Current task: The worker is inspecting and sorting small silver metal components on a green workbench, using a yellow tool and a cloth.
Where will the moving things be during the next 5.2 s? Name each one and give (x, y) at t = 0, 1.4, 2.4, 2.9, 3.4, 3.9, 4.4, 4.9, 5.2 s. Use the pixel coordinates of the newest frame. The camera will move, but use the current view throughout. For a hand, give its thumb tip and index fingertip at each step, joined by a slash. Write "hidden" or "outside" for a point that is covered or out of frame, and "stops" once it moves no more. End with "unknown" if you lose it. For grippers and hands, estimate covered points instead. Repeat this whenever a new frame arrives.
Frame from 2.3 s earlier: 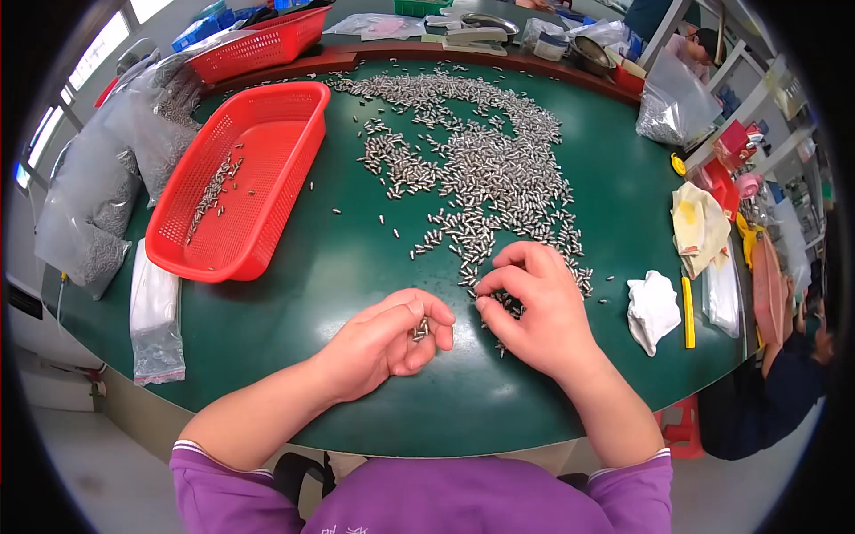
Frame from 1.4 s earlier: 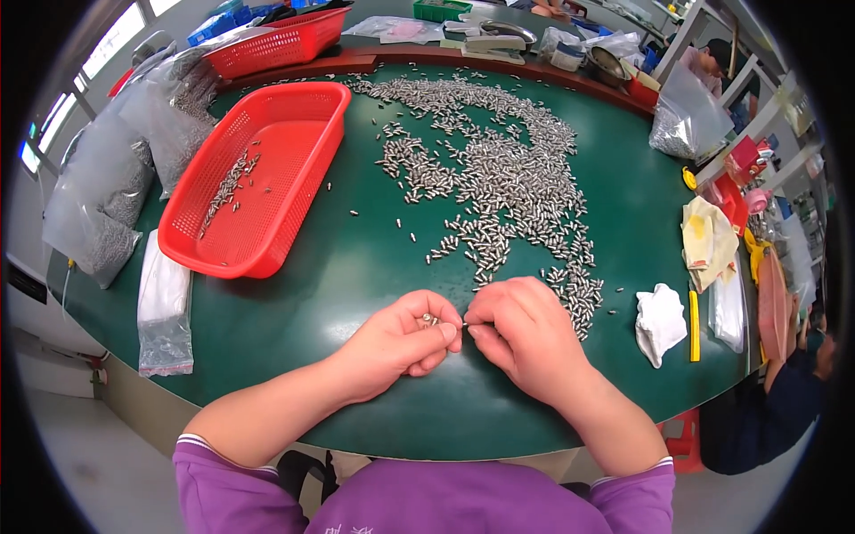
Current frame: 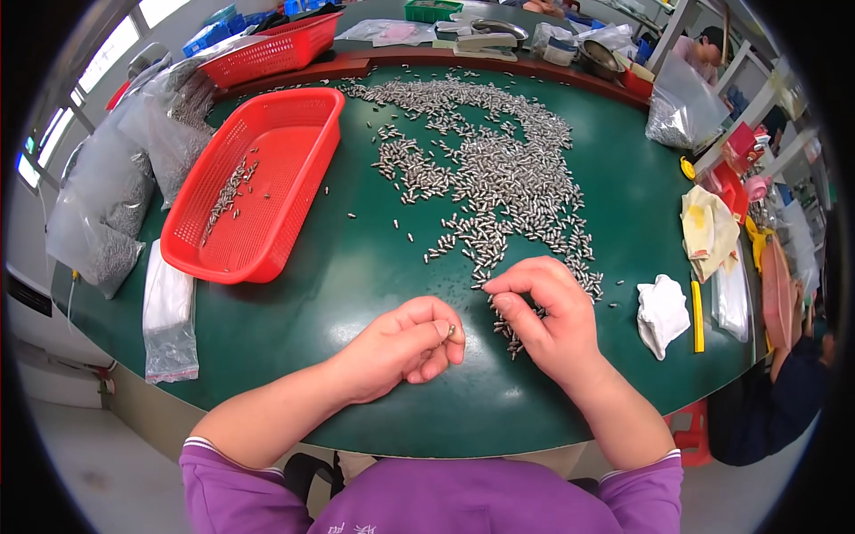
left hand: (445, 322)/(457, 333) (456, 334)/(459, 334) (433, 305)/(455, 324) unknown
right hand: (495, 302)/(496, 289) (467, 338)/(467, 290) (493, 313)/(497, 303) (495, 314)/(500, 298) (488, 315)/(492, 305) (469, 341)/(467, 324) (469, 344)/(461, 319) (513, 284)/(510, 260) (502, 289)/(508, 283)

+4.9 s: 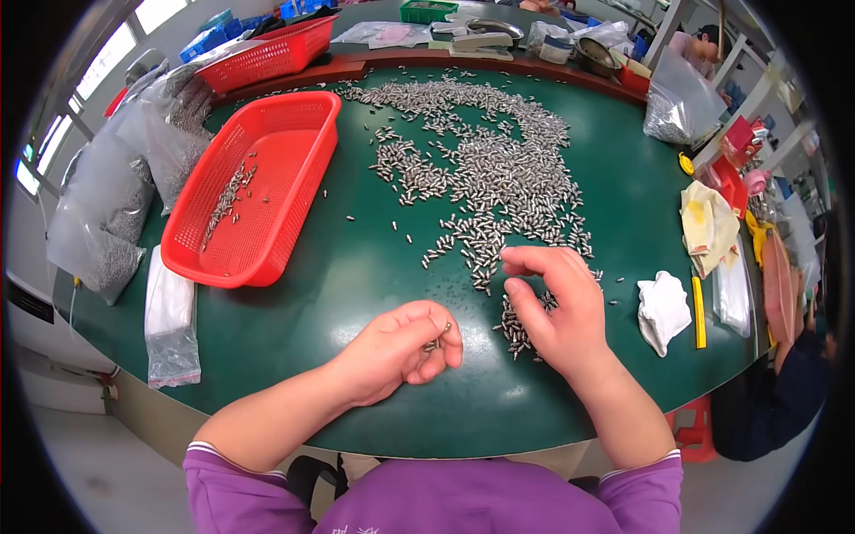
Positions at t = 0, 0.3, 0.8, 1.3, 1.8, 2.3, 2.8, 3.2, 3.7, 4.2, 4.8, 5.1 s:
handful of small silver components: (432, 344) (435, 339) (433, 335) (430, 331) (432, 338) (434, 341) (428, 327) (432, 336) (432, 340) (425, 344) hidden hidden
left hand: (441, 315)/(454, 336) (439, 321)/(458, 327) (445, 319)/(456, 321) (451, 325)/(455, 334) (433, 311)/(460, 327) (436, 315)/(458, 327) (450, 330)/(456, 326) (456, 338)/(458, 334) (433, 315)/(456, 333) (429, 323)/(452, 322) (429, 334)/(431, 329) (428, 338)/(425, 327)
right hand: (513, 284)/(510, 260) (502, 289)/(508, 282) (483, 309)/(486, 301) (468, 332)/(464, 320) (534, 272)/(531, 264) (526, 281)/(531, 275) (476, 338)/(469, 322) (470, 338)/(461, 314) (531, 273)/(532, 264) (513, 274)/(516, 268) (460, 352)/(456, 341) (458, 353)/(455, 339)

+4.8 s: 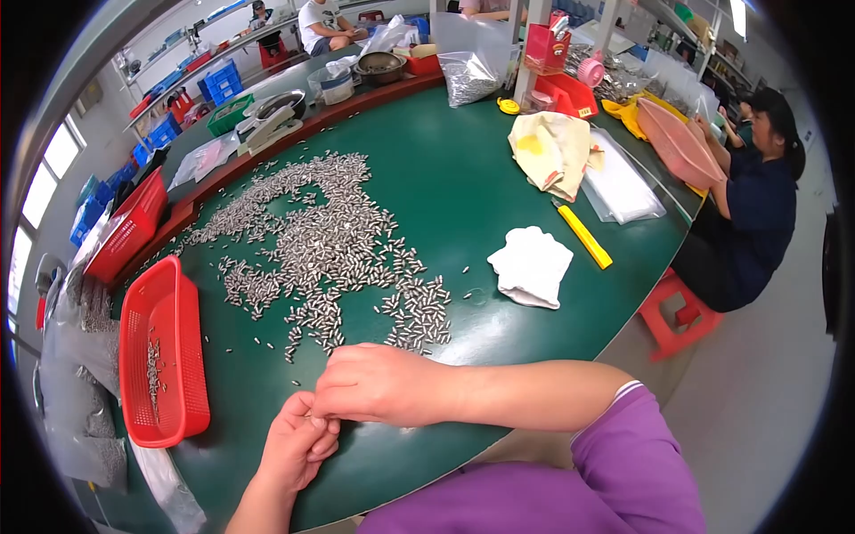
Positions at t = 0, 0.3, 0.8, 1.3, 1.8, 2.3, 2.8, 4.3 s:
left hand: (319, 413)/(320, 407) (321, 415)/(316, 407) (312, 414)/(315, 411) (312, 411)/(318, 410) (316, 410)/(318, 409) (319, 413)/(327, 409) (329, 411)/(336, 407) (329, 378)/(340, 376)
right hand: (337, 418)/(324, 413) (334, 420)/(324, 411) (331, 420)/(322, 410) (331, 417)/(322, 409) (337, 417)/(335, 408) (339, 414)/(333, 402) (342, 406)/(329, 399) (351, 342)/(347, 335)

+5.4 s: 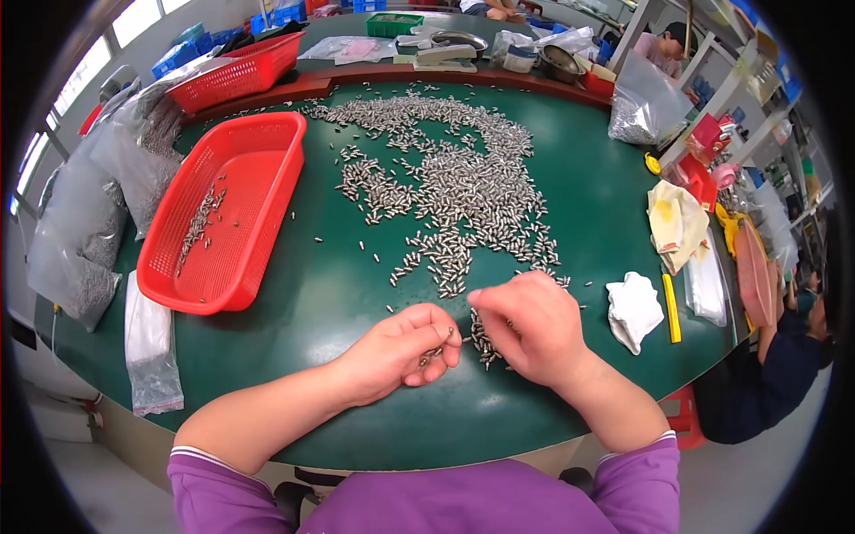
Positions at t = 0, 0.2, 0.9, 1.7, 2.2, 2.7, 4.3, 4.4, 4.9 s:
handful of small silver components: (430, 354) (429, 354) (426, 332) (427, 331) (426, 333) (430, 347) (430, 354) (431, 353) (426, 343)
left hand: (447, 325)/(452, 337) (442, 323)/(452, 337) (439, 331)/(448, 329) (449, 331)/(455, 333) (450, 331)/(453, 338) (435, 319)/(453, 335) (445, 324)/(455, 337) (443, 319)/(456, 337) (429, 307)/(452, 329)
right hand: (486, 312)/(474, 296) (493, 306)/(485, 290) (536, 268)/(540, 262) (465, 338)/(464, 324) (465, 334)/(452, 320) (541, 258)/(540, 248) (482, 305)/(477, 295) (501, 283)/(498, 274) (519, 267)/(523, 260)

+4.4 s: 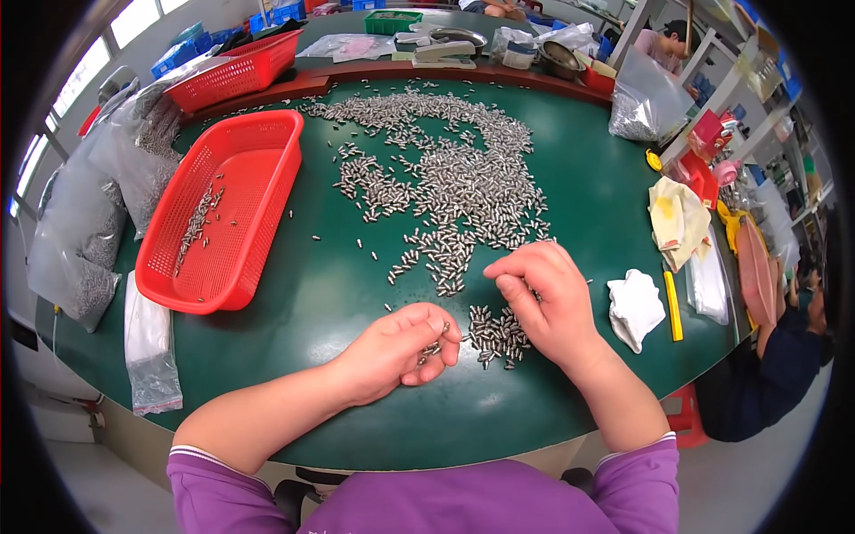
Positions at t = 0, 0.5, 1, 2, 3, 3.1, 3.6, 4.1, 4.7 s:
handful of small silver components: (429, 352) (424, 342) (424, 345) (428, 353) (428, 353) (427, 354) (290, 274) (204, 213) hidden
left hand: (441, 318)/(455, 336) (426, 306)/(450, 327) (430, 308)/(452, 328) (443, 324)/(456, 334) (441, 323)/(457, 329) (442, 322)/(457, 329) (414, 301)/(420, 298) (213, 219)/(209, 199) (512, 364)/(518, 351)
right hand: (499, 281)/(497, 272) (518, 265)/(522, 258) (501, 280)/(505, 274) (488, 293)/(477, 276) (471, 323)/(469, 310) (464, 332)/(459, 317) (489, 278)/(501, 273) (480, 270)/(488, 263) (542, 387)/(536, 378)

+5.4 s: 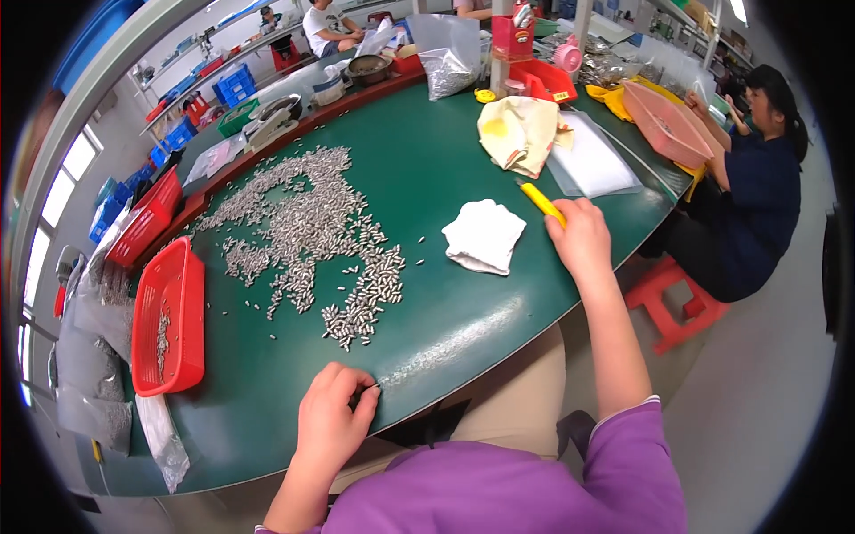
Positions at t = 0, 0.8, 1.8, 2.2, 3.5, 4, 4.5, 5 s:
yellow utility knife: (546, 207) (428, 407) (418, 407) (415, 406) (444, 188) (389, 196) stops
small silver metal component: (378, 384) (380, 388) (380, 391) (378, 392) (321, 325) (315, 323) (309, 321) hidden
left hand: (370, 391)/(363, 387) (372, 393)/(368, 390) (373, 398)/(368, 397) (374, 399)/(369, 399) (310, 332)/(315, 322) (316, 332)/(321, 322) (301, 320)/(315, 312) (307, 333)/(313, 324)
right hand: (551, 219)/(558, 207) (464, 440)/(430, 402) (455, 445)/(419, 404) (446, 445)/(419, 401) (465, 214)/(440, 189) (361, 247)/(364, 240) (355, 271)/(353, 266) (313, 314)/(309, 312)

